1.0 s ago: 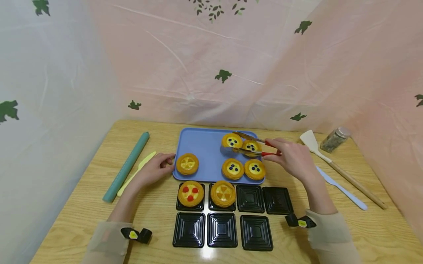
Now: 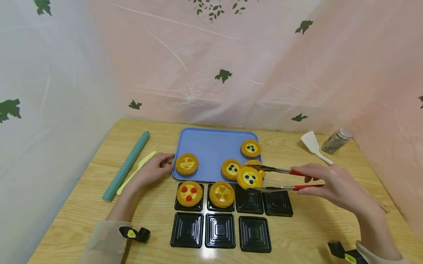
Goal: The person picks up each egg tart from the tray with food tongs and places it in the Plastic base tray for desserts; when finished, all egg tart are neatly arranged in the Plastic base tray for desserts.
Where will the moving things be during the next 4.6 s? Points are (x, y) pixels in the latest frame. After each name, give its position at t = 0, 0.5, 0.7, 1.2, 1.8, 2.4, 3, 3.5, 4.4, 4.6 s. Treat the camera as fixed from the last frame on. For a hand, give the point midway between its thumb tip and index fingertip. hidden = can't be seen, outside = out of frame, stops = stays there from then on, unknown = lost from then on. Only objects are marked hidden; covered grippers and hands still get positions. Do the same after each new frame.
metal food tongs with red handles: (290, 180) (291, 188) (291, 190) stops
egg tart with three blueberries: (250, 178) (251, 190) (251, 193) (251, 195) stops
right hand: (295, 181) (296, 189) (294, 191) (294, 193) stops

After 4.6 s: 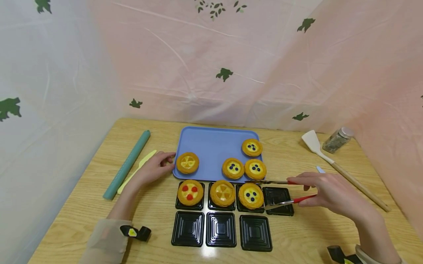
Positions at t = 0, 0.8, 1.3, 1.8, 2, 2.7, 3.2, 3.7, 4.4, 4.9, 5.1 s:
metal food tongs with red handles: (291, 191) (292, 165) (287, 149) (286, 151) (285, 152) (283, 153) (283, 153) (282, 153) (283, 153) (290, 151) (297, 155)
egg tart with three blueberries: (252, 147) (252, 147) (252, 147) (252, 147) (252, 147) (252, 147) (252, 148) (252, 148) (252, 148) (258, 145) (263, 149)
right hand: (293, 194) (296, 168) (290, 152) (290, 154) (288, 154) (286, 155) (286, 155) (287, 155) (286, 155) (293, 153) (302, 158)

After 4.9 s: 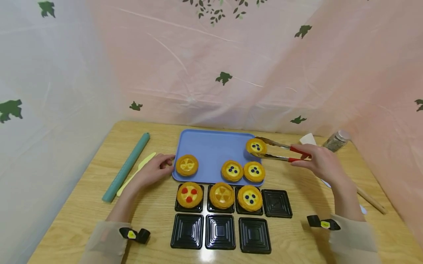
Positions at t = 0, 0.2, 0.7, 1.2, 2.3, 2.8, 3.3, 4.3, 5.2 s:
metal food tongs with red handles: (288, 153) (295, 158) (313, 176) (320, 191) (317, 197) (317, 197) (317, 198) (317, 198) (322, 194)
egg tart with three blueberries: (256, 147) (262, 151) (276, 171) (281, 190) (279, 198) stops
right hand: (291, 155) (300, 161) (321, 180) (327, 194) (322, 197) (322, 198) (322, 199) (321, 199) (329, 195)

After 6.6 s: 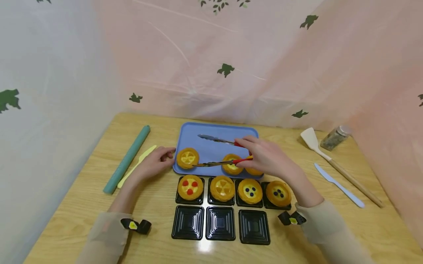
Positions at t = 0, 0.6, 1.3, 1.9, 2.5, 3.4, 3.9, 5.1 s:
metal food tongs with red handles: (233, 153) (224, 154) (220, 156) (219, 156) (219, 157) (219, 157) (224, 154) (235, 200)
egg tart with yellow fruit pieces: (188, 158) (188, 158) (188, 158) (188, 158) (188, 159) (188, 159) (191, 155) (194, 210)
right hand: (236, 153) (227, 154) (223, 157) (222, 157) (222, 158) (222, 159) (227, 156) (240, 201)

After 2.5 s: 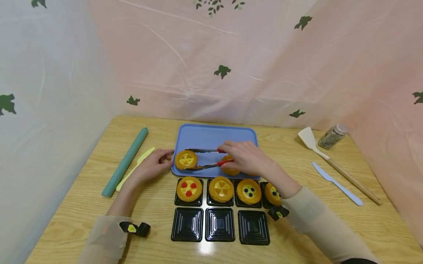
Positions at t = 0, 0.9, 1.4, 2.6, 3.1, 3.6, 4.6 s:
metal food tongs with red handles: (217, 158) (217, 158) (222, 155) (233, 201) (230, 208) (228, 209) (226, 210)
egg tart with yellow fruit pieces: (186, 161) (186, 161) (189, 156) (193, 212) (190, 221) stops
right hand: (220, 159) (220, 159) (225, 157) (238, 202) (233, 209) (232, 211) (230, 211)

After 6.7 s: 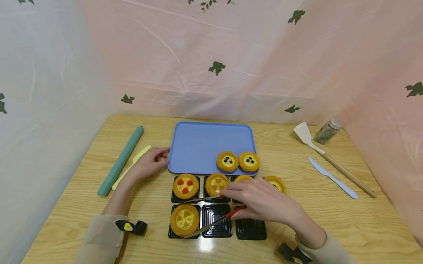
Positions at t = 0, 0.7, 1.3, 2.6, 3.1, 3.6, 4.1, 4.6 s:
metal food tongs with red handles: (222, 207) (231, 188) (263, 160) (260, 163) stops
right hand: (226, 208) (234, 189) (265, 164) (263, 166) stops

